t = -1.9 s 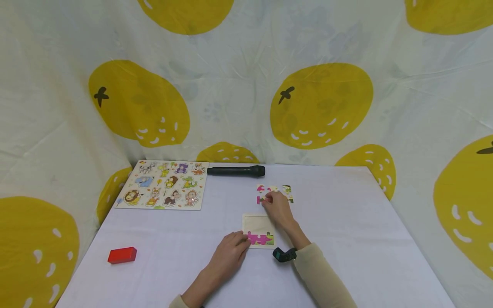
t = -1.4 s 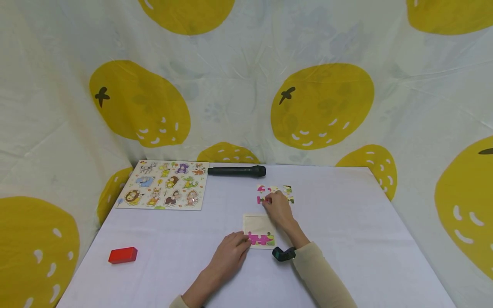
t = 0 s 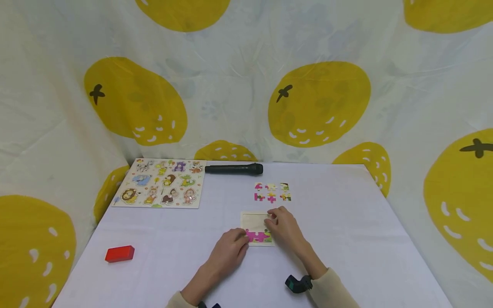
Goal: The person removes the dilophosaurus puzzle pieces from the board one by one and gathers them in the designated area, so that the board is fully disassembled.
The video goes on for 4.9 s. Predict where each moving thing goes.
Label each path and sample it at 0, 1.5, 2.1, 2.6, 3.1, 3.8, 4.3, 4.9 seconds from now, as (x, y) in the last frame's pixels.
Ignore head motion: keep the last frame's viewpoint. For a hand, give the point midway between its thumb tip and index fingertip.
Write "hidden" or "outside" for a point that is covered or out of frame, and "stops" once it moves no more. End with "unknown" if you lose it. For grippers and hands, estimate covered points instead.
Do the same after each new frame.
green and pink corner jigsaw piece: (268, 236) (269, 236) (269, 235) (275, 223) (287, 212) stops
right hand: (271, 219) (272, 238) (274, 236) (283, 222) (296, 210) (298, 207) (297, 208) (281, 217)

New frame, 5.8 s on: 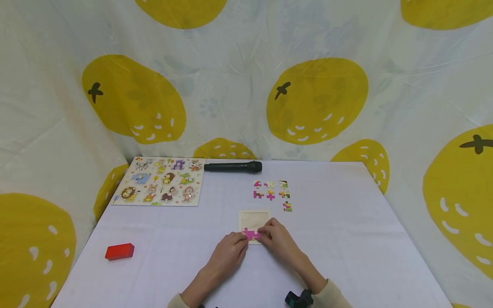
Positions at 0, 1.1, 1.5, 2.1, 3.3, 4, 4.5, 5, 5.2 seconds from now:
mostly pink edge jigsaw piece: (257, 235) (258, 231) (264, 218) (272, 204) stops
right hand: (263, 237) (267, 230) (275, 217) (282, 203) (278, 206) (265, 216) (256, 230) (252, 237) (252, 237)

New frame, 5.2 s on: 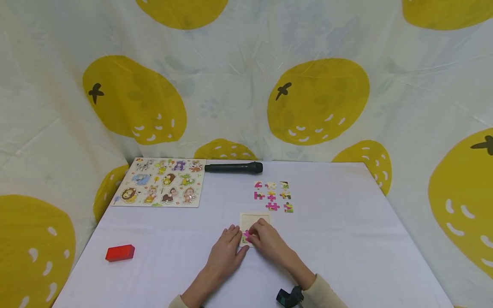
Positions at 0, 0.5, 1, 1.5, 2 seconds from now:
pink and green corner jigsaw piece: (246, 237) (247, 237) (250, 230) (257, 209) (258, 206)
right hand: (253, 238) (253, 238) (257, 229) (264, 209) (265, 203)

